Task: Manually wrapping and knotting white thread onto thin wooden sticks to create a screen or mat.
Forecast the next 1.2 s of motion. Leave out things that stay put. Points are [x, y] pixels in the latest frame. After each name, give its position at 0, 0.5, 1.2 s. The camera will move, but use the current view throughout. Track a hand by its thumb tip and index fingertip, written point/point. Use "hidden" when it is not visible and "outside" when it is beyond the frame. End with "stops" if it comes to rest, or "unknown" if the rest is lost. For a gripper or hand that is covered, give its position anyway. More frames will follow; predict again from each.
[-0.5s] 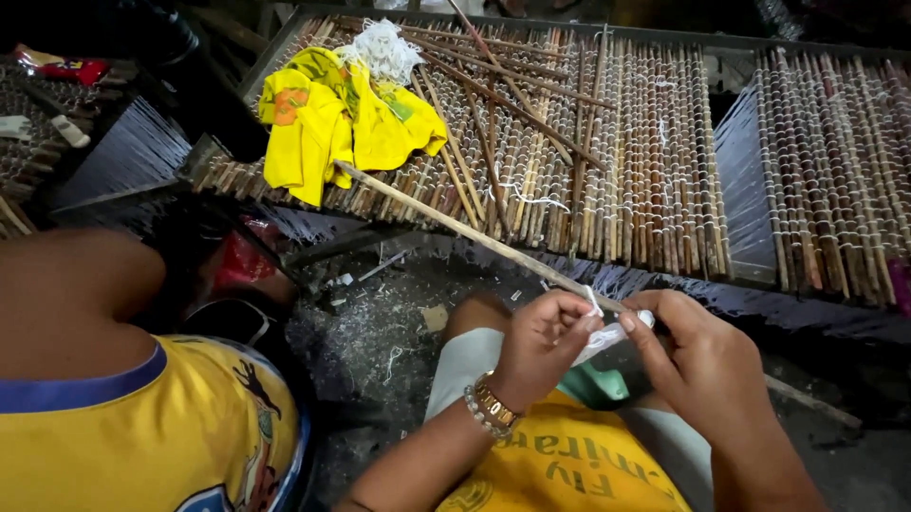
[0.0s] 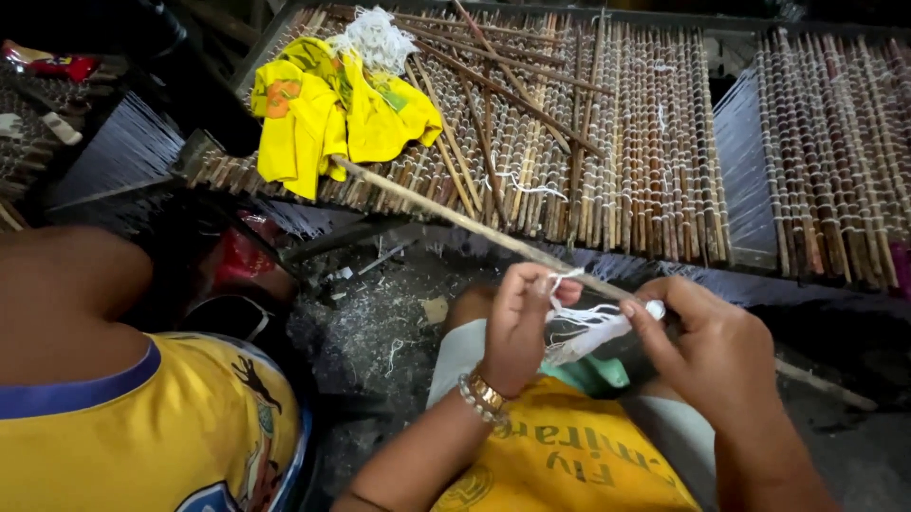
left hand: [547, 280]/[564, 282] [588, 306]/[596, 307] [611, 315]/[598, 317]

